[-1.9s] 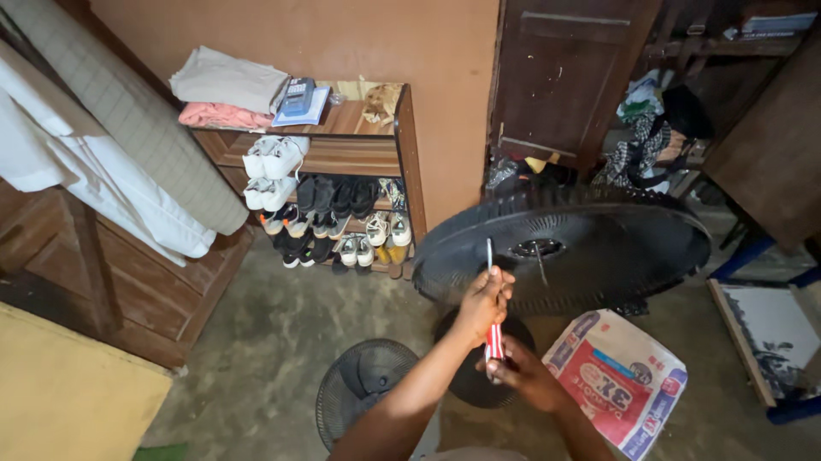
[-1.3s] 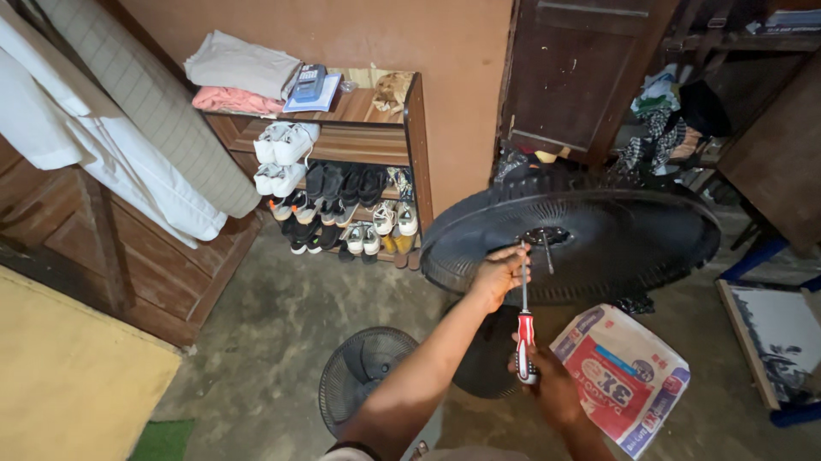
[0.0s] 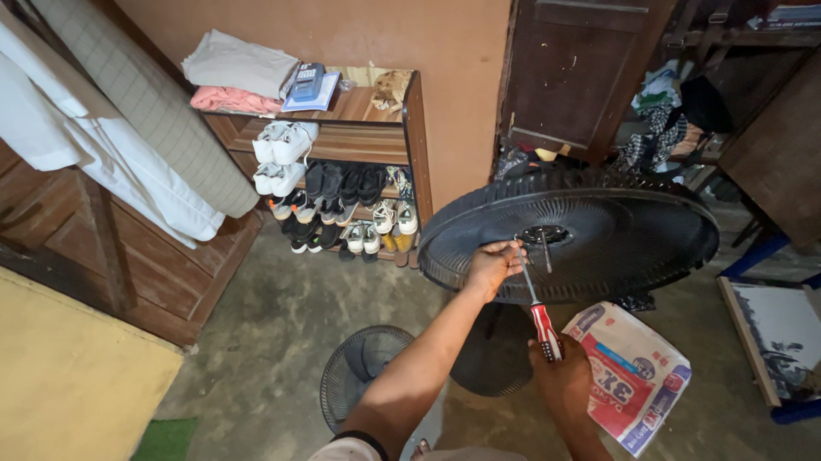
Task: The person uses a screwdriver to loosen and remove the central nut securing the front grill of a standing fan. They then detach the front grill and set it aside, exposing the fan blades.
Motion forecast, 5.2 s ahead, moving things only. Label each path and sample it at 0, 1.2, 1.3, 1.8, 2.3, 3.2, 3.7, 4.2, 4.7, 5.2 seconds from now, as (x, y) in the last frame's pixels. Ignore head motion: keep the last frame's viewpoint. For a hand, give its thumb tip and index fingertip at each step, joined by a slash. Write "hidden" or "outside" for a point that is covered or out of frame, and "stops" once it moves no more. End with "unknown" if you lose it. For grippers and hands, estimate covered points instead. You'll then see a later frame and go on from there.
screwdriver with stars-and-stripes handle: (536, 307) (530, 298) (526, 295) (527, 280) (534, 275) (529, 275) (537, 272) stops
black rear fan grill: (567, 238) (567, 238) (567, 238) (567, 238) (574, 222) (571, 219) stops
left hand: (516, 242)/(522, 245) (514, 235)/(520, 238) (513, 233)/(519, 236) (512, 226)/(511, 218) (497, 181)/(514, 153) (488, 183)/(505, 153) (490, 178)/(502, 151) stops
right hand: (532, 342)/(548, 338) (521, 333)/(537, 333) (524, 328)/(528, 329) (550, 314)/(533, 307) (555, 310)/(536, 307) (538, 297)/(525, 303) (537, 293)/(558, 297) (537, 293)/(555, 293) (536, 297)/(549, 304) (551, 289)/(539, 305)

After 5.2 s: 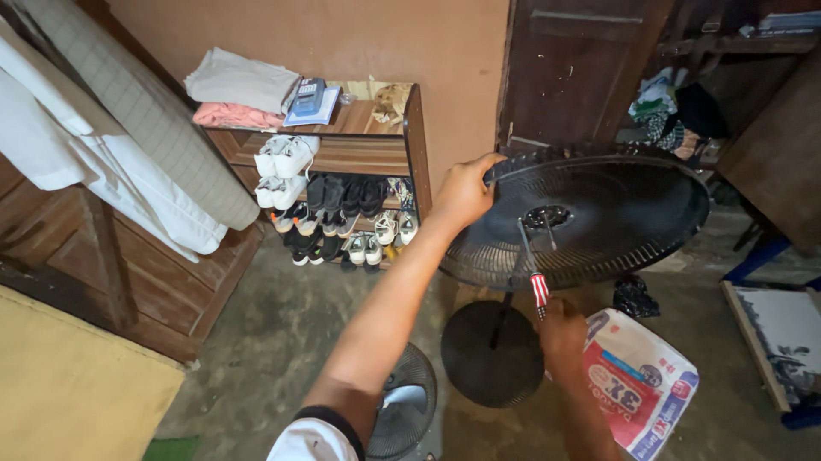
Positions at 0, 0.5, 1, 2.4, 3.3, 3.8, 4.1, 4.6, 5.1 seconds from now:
screwdriver with stars-and-stripes handle: (538, 278) (540, 280) (547, 274) (544, 277) (544, 281) (551, 272) (549, 277) (551, 274) (555, 275)
right hand: (554, 296)/(542, 312) (543, 299)/(556, 310) (546, 297)/(571, 293) (544, 298)/(573, 307) (558, 297)/(567, 310) (551, 296)/(584, 285) (559, 297)/(568, 299) (552, 302)/(582, 300) (564, 299)/(577, 297)

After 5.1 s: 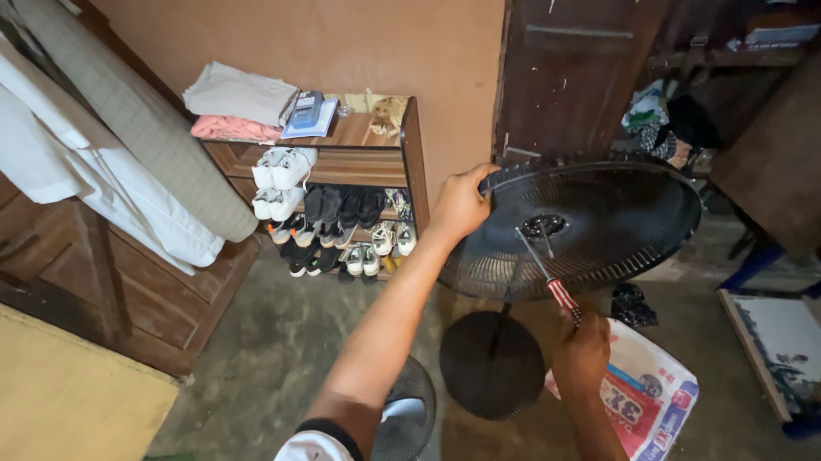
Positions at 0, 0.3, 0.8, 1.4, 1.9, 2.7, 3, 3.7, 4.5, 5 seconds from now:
screwdriver with stars-and-stripes handle: (554, 284) (549, 280) (551, 286) (546, 275) (529, 278) (529, 285) (534, 290) (547, 281) (543, 279) (540, 293)
black rear fan grill: (567, 228) (569, 226) (574, 226) (558, 230) (533, 218) (533, 239) (530, 285) (532, 300) stops
left hand: (488, 189)/(498, 164) (489, 191)/(498, 166) (484, 190)/(494, 168) (465, 182)/(471, 169) (467, 141)/(472, 147) (480, 152)/(480, 140) (493, 212)/(482, 196) (527, 239)/(543, 231) (532, 234)/(543, 228) (530, 250)/(541, 243)
right hand: (563, 308)/(576, 306) (557, 316)/(570, 308) (566, 313)/(574, 310) (559, 304)/(575, 299) (539, 300)/(551, 290) (542, 298)/(553, 295) (541, 308)/(549, 300) (544, 328)/(553, 323) (528, 324)/(547, 318) (528, 333)/(547, 327)

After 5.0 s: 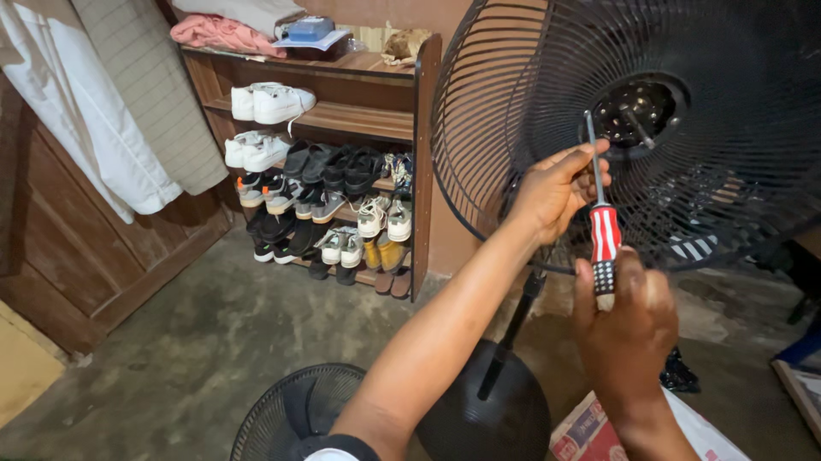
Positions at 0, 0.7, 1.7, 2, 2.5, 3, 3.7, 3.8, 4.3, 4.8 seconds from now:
screwdriver with stars-and-stripes handle: (603, 210) (592, 232) (596, 233) (596, 232) (596, 232) (602, 213) (611, 178) (608, 179) (615, 176) (605, 177)
left hand: (587, 149)/(605, 146) (584, 165)/(603, 160) (578, 165)/(597, 157) (579, 164)/(598, 159) (578, 164)/(595, 159) (583, 152)/(603, 149) (583, 135)/(609, 130) (577, 133)/(605, 133) (591, 133)/(612, 131) (606, 129)/(612, 140)
right hand: (580, 267)/(621, 253) (566, 288)/(605, 274) (574, 289)/(616, 278) (574, 288)/(616, 276) (573, 288)/(614, 276) (574, 270)/(624, 255) (613, 254)/(614, 217) (619, 254)/(604, 218) (603, 219)/(654, 202) (597, 253)/(578, 244)

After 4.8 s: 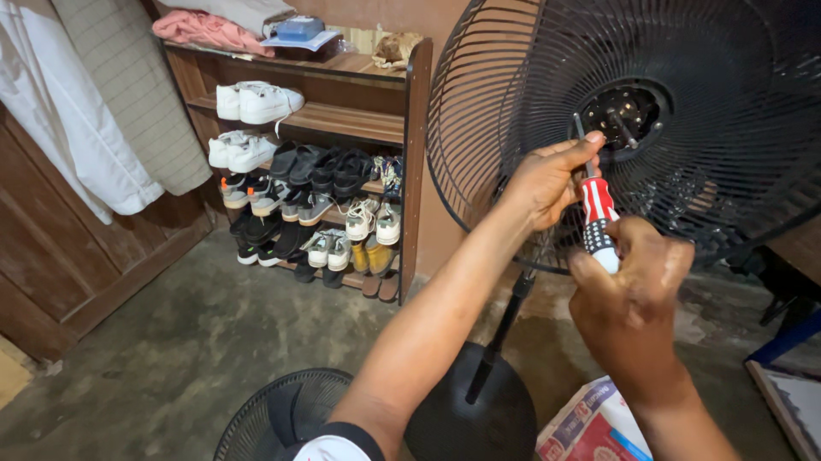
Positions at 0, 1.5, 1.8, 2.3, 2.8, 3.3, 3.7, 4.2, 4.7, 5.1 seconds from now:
screwdriver with stars-and-stripes handle: (594, 183) (594, 213) (589, 225) (532, 250) (534, 248) (521, 247) (503, 251) (452, 257) (395, 263) (406, 259)
black rear fan grill: (631, 111) (631, 111) (631, 111) (631, 111) (631, 111) (631, 111) (616, 133) (610, 150) (608, 142) (615, 141)
left hand: (594, 137)/(599, 148) (562, 146)/(582, 153) (564, 137)/(578, 140) (553, 149)/(568, 157) (550, 147)/(563, 157) (552, 154)/(563, 166) (544, 156)/(558, 166) (428, 173)/(412, 163) (430, 129)/(429, 143) (440, 139)/(436, 162)
right hand: (588, 258)/(570, 248) (591, 264)/(625, 245) (581, 280)/(616, 267) (555, 273)/(553, 268) (724, 241)/(786, 244) (686, 287)/(659, 271) (700, 258)/(680, 267) (741, 262)/(718, 280) (621, 294)/(622, 291) (399, 305)/(399, 279)

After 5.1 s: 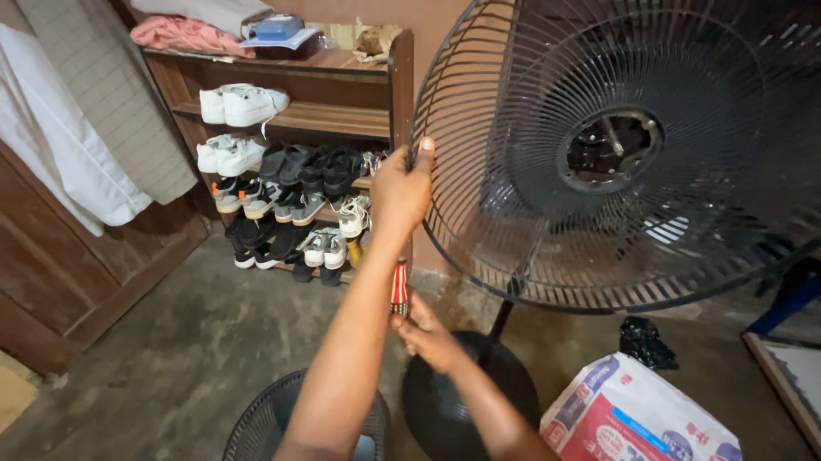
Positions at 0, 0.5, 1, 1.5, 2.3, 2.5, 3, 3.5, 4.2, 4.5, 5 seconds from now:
screwdriver with stars-and-stripes handle: (400, 269) (448, 337) (698, 284) (726, 268) (717, 249) (714, 245) (712, 241) (709, 241) (714, 236) (712, 214) (691, 201)
left hand: (430, 144)/(426, 166) (439, 160)/(421, 165) (577, 227)/(581, 219) (631, 173)/(631, 148) (631, 203)/(621, 165) (634, 207)/(627, 167) (631, 201)/(631, 166) (624, 203)/(631, 164) (621, 198)/(631, 166) (624, 198)/(621, 169) (644, 212)/(622, 184)
right hand: (396, 316)/(395, 287) (452, 381)/(448, 360) (722, 351)/(739, 352) (755, 330)/(766, 336) (761, 306)/(762, 305) (755, 301)/(760, 299) (744, 294)/(753, 309) (741, 294)/(754, 303) (740, 292)/(763, 298) (722, 271)/(758, 269) (688, 263)/(724, 261)

